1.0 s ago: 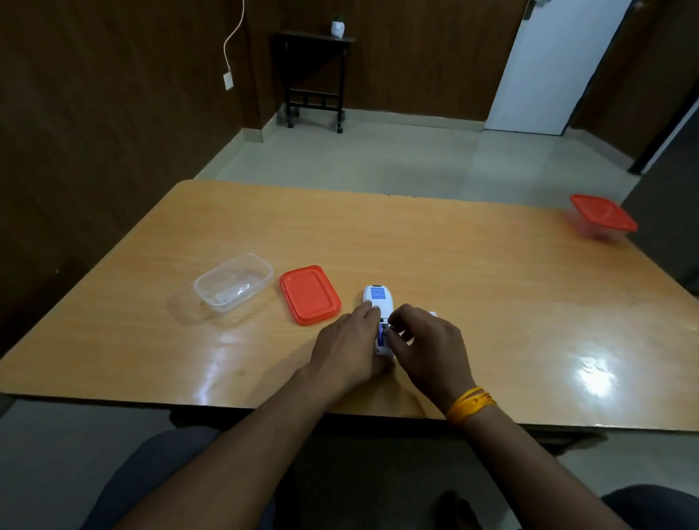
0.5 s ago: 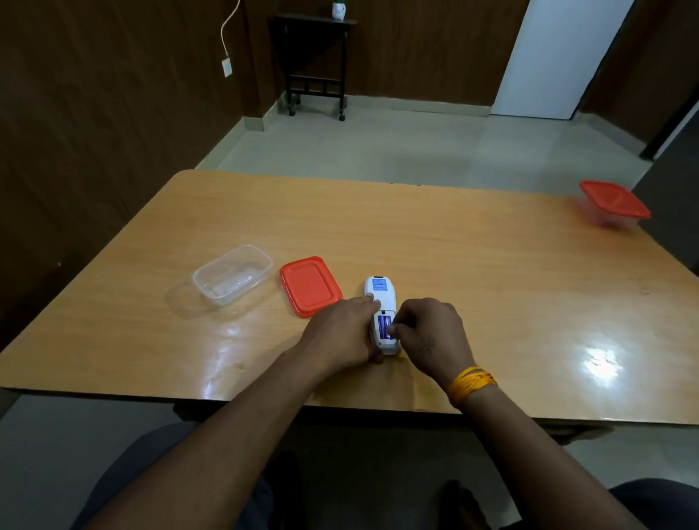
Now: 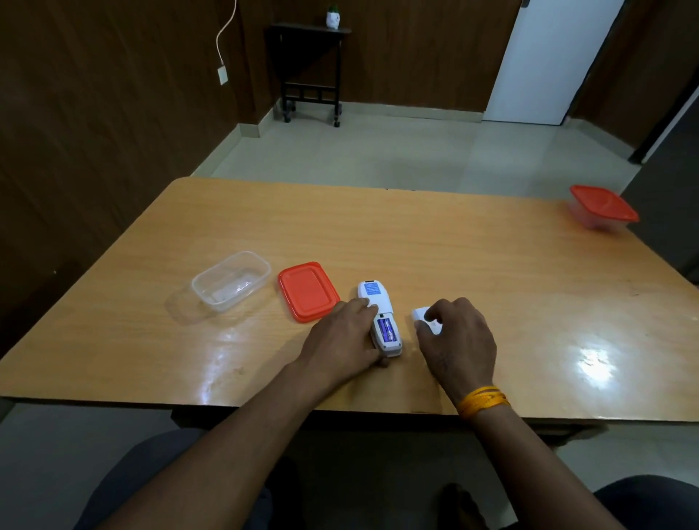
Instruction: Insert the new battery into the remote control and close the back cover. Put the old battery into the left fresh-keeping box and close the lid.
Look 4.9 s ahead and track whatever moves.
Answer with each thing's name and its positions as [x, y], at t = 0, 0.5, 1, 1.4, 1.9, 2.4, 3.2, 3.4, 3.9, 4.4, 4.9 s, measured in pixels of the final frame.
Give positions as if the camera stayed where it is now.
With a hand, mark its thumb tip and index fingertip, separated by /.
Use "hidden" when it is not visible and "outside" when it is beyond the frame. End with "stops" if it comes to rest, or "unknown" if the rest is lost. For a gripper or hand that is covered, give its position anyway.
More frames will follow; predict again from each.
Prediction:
white remote control: [380, 318] [380, 318] [378, 316] [378, 314] [383, 311] [416, 311] [419, 317] stops
white battery cover: [426, 319] [416, 323] [384, 333] [383, 331] [391, 326] hidden hidden hidden hidden hidden hidden
red plastic lid: [309, 291] [309, 291] [309, 291] [309, 291] [309, 291] [309, 291] [307, 291] [308, 290] [300, 249] [236, 269] [234, 274]
left hand: [389, 353]/[375, 301] [373, 343]/[374, 299] [360, 337]/[373, 300] [359, 332]/[373, 300] [366, 339]/[367, 318] [370, 342]/[362, 316] [300, 293]/[284, 284] [302, 293]/[294, 290] [249, 235]/[270, 255] [204, 257]/[201, 253] [195, 277]/[193, 280]
right hand: [419, 321]/[430, 320] [408, 330]/[422, 316] [373, 341]/[388, 324] [374, 341]/[387, 332] [378, 330]/[404, 323] [415, 326]/[438, 331] [331, 292]/[346, 286] [328, 290]/[341, 294] [321, 270]/[324, 265] [269, 256]/[273, 253] [261, 255]/[264, 255]

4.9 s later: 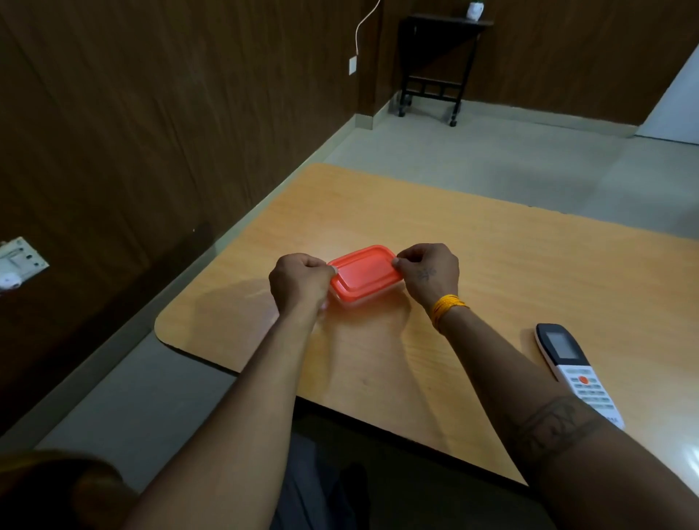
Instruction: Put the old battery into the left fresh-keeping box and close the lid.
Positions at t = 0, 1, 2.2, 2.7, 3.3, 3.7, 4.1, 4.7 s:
white remote control: [581, 377] [581, 377] [581, 377] [581, 377] [581, 377] [581, 377] [584, 374] [545, 289]
red plastic lid: [365, 272] [368, 296] [237, 285] [217, 297] [205, 285] stops
clear plastic box: [366, 291] [367, 314] [233, 301] [213, 313] [206, 300] stops
left hand: [330, 268]/[329, 271] [357, 256]/[351, 293] [199, 280]/[196, 284] [166, 288]/[165, 287] [354, 268]/[359, 269] [547, 354]/[550, 361] [578, 386]/[574, 371] [531, 300]/[530, 283]
right hand: [394, 258]/[397, 259] [399, 257]/[395, 299] [245, 295]/[244, 306] [216, 292]/[223, 309] [412, 286]/[401, 302] [627, 366]/[619, 371] [612, 387]/[594, 387] [564, 302]/[550, 296]

